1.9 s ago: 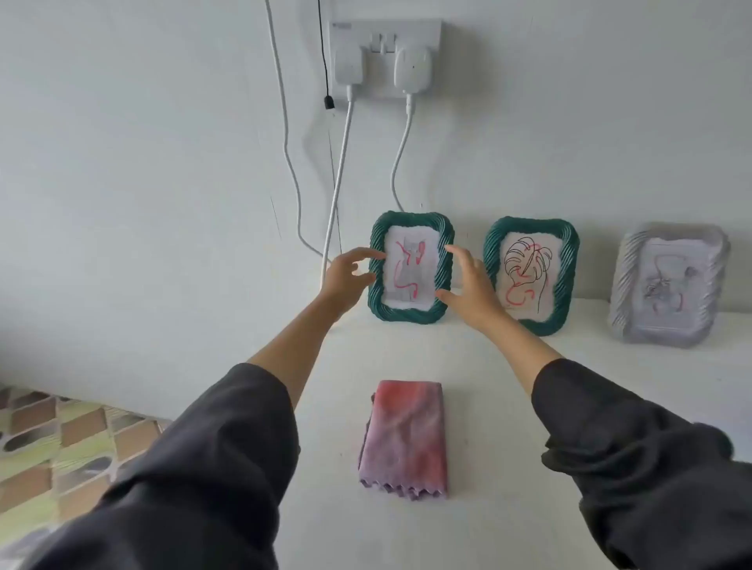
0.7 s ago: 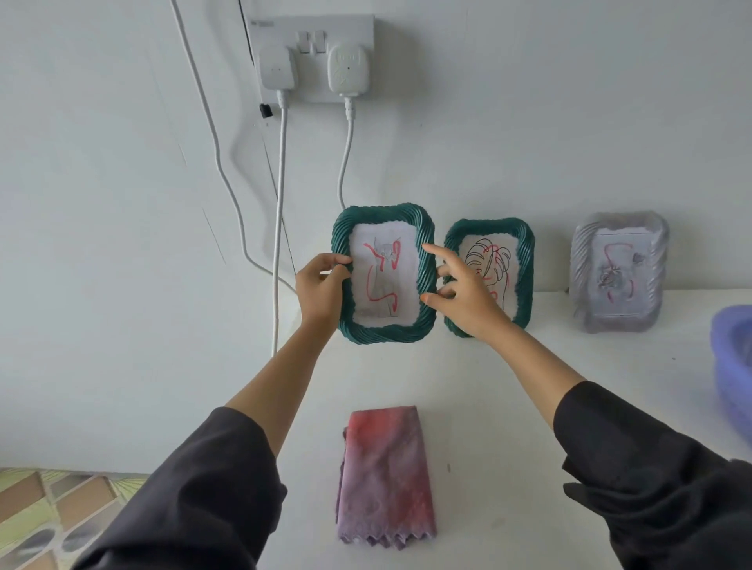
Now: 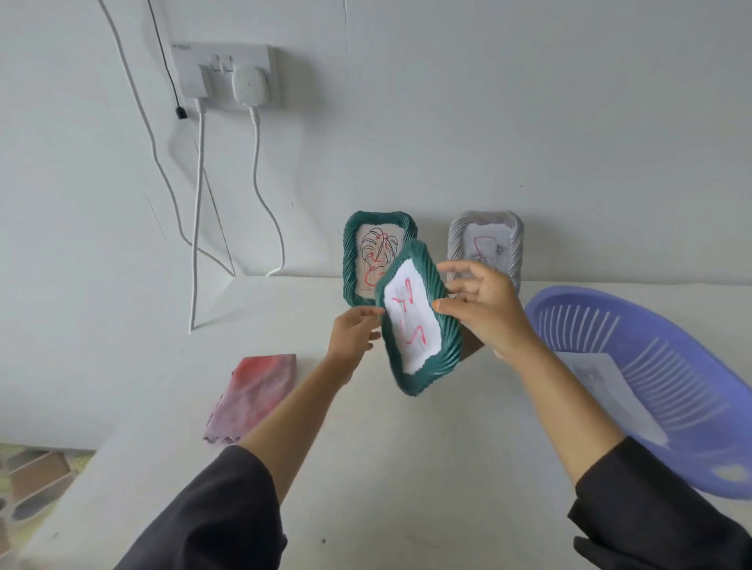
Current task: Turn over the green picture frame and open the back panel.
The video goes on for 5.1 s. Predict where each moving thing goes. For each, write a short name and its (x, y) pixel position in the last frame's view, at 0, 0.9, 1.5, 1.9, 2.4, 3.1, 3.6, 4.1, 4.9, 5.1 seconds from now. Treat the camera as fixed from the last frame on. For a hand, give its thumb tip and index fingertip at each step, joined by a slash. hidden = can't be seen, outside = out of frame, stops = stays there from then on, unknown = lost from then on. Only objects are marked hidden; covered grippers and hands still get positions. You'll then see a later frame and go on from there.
green picture frame: (417, 317) (417, 398) stops
brown cardboard back panel: (469, 342) (414, 396) stops
left hand: (375, 323)/(386, 317) (370, 376)/(381, 348) (378, 345)/(382, 342) (382, 349)/(382, 348) (381, 343)/(381, 345) (385, 411)/(383, 412) (391, 458)/(387, 431) (391, 458)/(390, 439) (382, 385)/(382, 386) (381, 386)/(384, 386)
right hand: (434, 305)/(435, 268) (417, 414)/(416, 388) (449, 346)/(439, 340) (440, 353)/(437, 354) (440, 346)/(438, 352) (457, 419)/(450, 412) (450, 465)/(451, 440) (452, 467)/(451, 449) (451, 397)/(449, 382) (446, 400)/(447, 383)

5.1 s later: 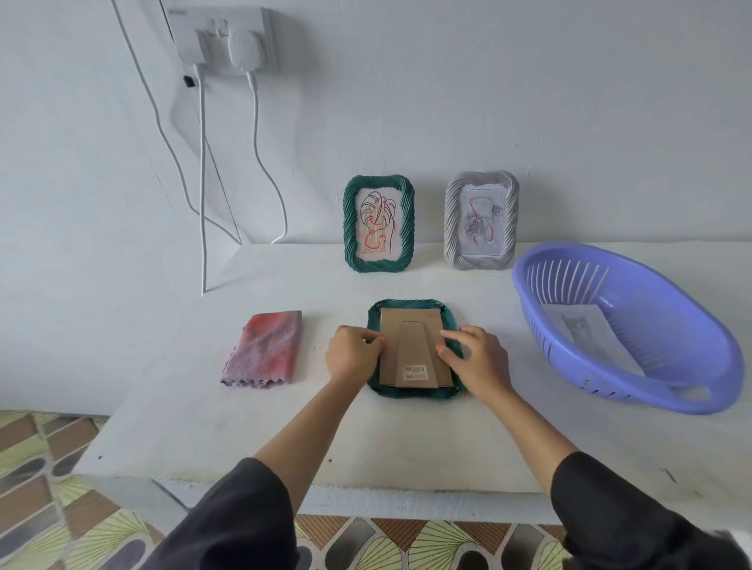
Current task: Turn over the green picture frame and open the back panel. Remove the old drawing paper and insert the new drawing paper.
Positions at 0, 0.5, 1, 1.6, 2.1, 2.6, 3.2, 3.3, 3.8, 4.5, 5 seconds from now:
brown cardboard back panel: (414, 347) (414, 343) (415, 343) (407, 340) (333, 340) (330, 341) (329, 347) stops
white paper with faint gray drawing: hidden hidden hidden (407, 347) (407, 347) (407, 347) (402, 349) (405, 348) (410, 340) (516, 343) (539, 357)
purple plastic basket: (626, 327) (626, 327) (626, 327) (626, 327) (626, 327) (626, 327) (626, 327) (626, 327) (626, 327) (641, 320) (637, 323)
left hand: (379, 336)/(383, 337) (382, 328)/(388, 326) (392, 337)/(384, 325) (380, 339)/(382, 320) (303, 333)/(316, 328) (300, 329)/(317, 332) (387, 335)/(372, 331) (391, 339)/(375, 328) (386, 333)/(382, 329) (479, 349)/(479, 343) (515, 338)/(507, 335)
right hand: (439, 347)/(441, 333) (439, 346)/(443, 330) (440, 346)/(443, 329) (449, 344)/(441, 330) (448, 344)/(440, 331) (448, 344)/(441, 332) (447, 345)/(439, 332) (448, 346)/(440, 333) (451, 339)/(449, 315) (566, 318)/(568, 310) (553, 325)/(566, 328)

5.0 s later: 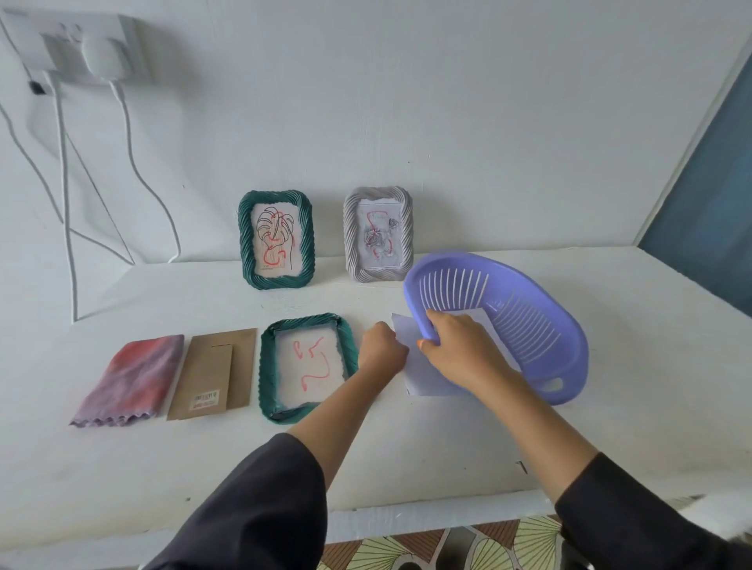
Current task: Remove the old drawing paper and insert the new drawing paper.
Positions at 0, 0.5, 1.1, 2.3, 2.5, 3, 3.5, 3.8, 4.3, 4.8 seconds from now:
white paper with faint gray drawing: (422, 364) (412, 352) stops
white paper with cat sketch: (484, 329) (471, 340) (474, 341) (323, 365) (323, 367) (320, 364) (317, 361) stops
left hand: (402, 348)/(396, 344) (424, 297)/(412, 286) (428, 305)/(413, 285) (279, 353)/(269, 357) (281, 362)/(270, 363) (289, 355)/(280, 337) (288, 353)/(280, 334) (287, 355)/(280, 336) (229, 344)/(219, 334) (231, 366)/(198, 342)
right hand: (423, 333)/(434, 335) (485, 361)/(505, 345) (524, 333)/(518, 331) (336, 359)/(342, 344) (339, 350)/(345, 339) (337, 362)/(339, 344) stops

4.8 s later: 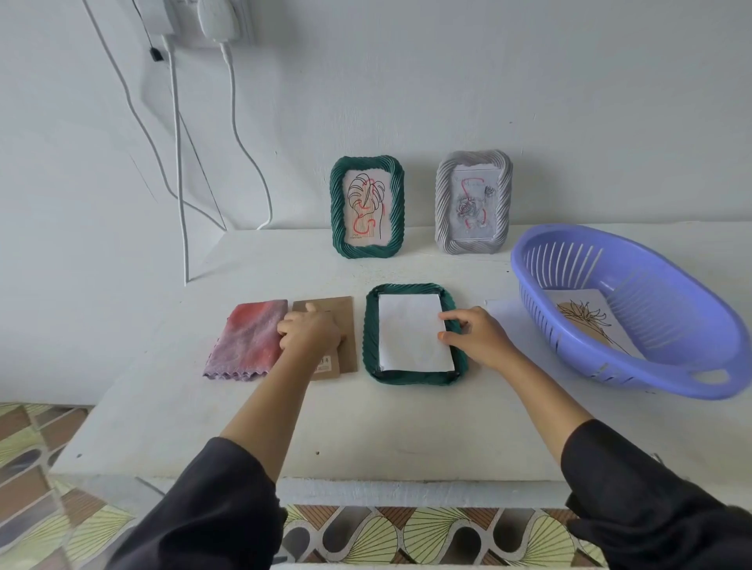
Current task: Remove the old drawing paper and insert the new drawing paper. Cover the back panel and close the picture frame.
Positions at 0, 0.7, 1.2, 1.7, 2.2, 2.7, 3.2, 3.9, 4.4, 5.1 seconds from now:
brown cardboard back panel: (323, 337) (310, 306) (417, 324) (419, 322) (419, 325) (417, 319) (395, 286) (410, 305) (420, 314) (418, 319)
white paper with cat sketch: (414, 333) (414, 332) (419, 359) (419, 359) (419, 359) (419, 359) (417, 334) (418, 353) stops
left hand: (333, 332)/(300, 307) (313, 296)/(299, 270) (405, 316)/(404, 300) (409, 316)/(411, 305) (410, 312)/(405, 306) (403, 309)/(394, 302) (378, 286)/(370, 280) (396, 297)/(380, 287) (409, 304)/(388, 294) (409, 309)/(389, 299)
right hand: (439, 334)/(436, 315) (439, 329)/(436, 311) (443, 320)/(436, 310) (444, 317)/(438, 308) (445, 319)/(436, 309) (446, 308)/(435, 302) (436, 338)/(437, 320) (445, 300)/(437, 296) (444, 313)/(437, 303) (445, 317)/(439, 307)

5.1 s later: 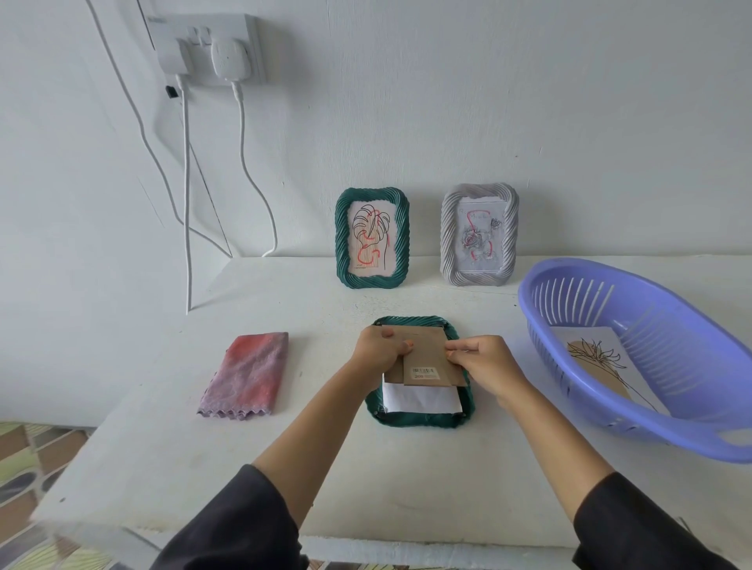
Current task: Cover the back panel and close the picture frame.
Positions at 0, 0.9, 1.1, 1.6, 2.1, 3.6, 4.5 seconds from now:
left hand: (412, 345)/(392, 333) (382, 361)/(380, 369) (381, 359)/(384, 368) (362, 367)/(378, 369) (366, 384)/(360, 380) (375, 395)/(362, 387) (384, 401)/(365, 388)
right hand: (449, 355)/(443, 343) (451, 353)/(440, 348) (448, 347)/(444, 349) (454, 369)/(462, 360) (442, 391)/(452, 395) (438, 402)/(451, 399) (445, 406)/(453, 404)

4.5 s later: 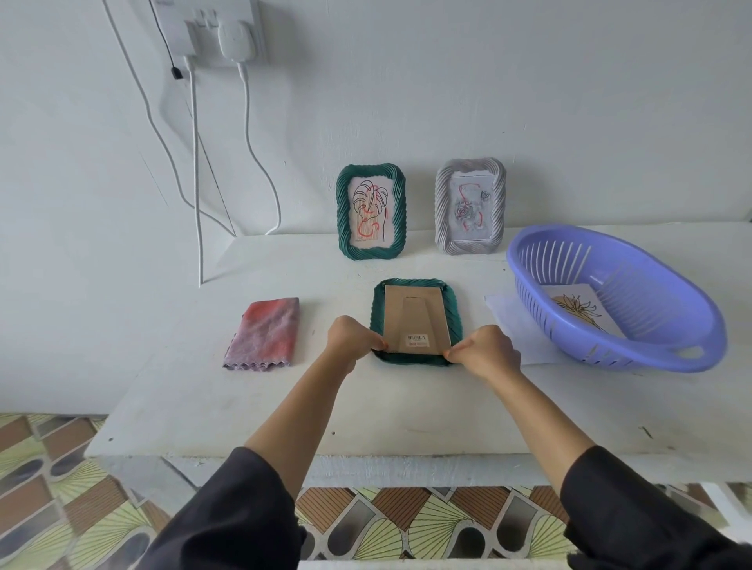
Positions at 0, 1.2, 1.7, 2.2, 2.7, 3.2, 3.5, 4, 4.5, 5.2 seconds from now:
left hand: (390, 350)/(372, 344) (387, 353)/(388, 350) (388, 350)/(387, 351) (388, 346)/(384, 348) (386, 342)/(387, 345) (389, 351)/(383, 337) (389, 347)/(381, 350) (384, 349)/(377, 353) (385, 354)/(377, 352) (382, 280)/(383, 276)
right hand: (445, 353)/(452, 352) (439, 350)/(444, 349) (439, 341)/(451, 350) (442, 341)/(445, 347) (445, 338)/(449, 350) (443, 346)/(448, 339) (447, 344)/(455, 352) (452, 341)/(461, 356) (449, 346)/(454, 355) (439, 283)/(438, 283)

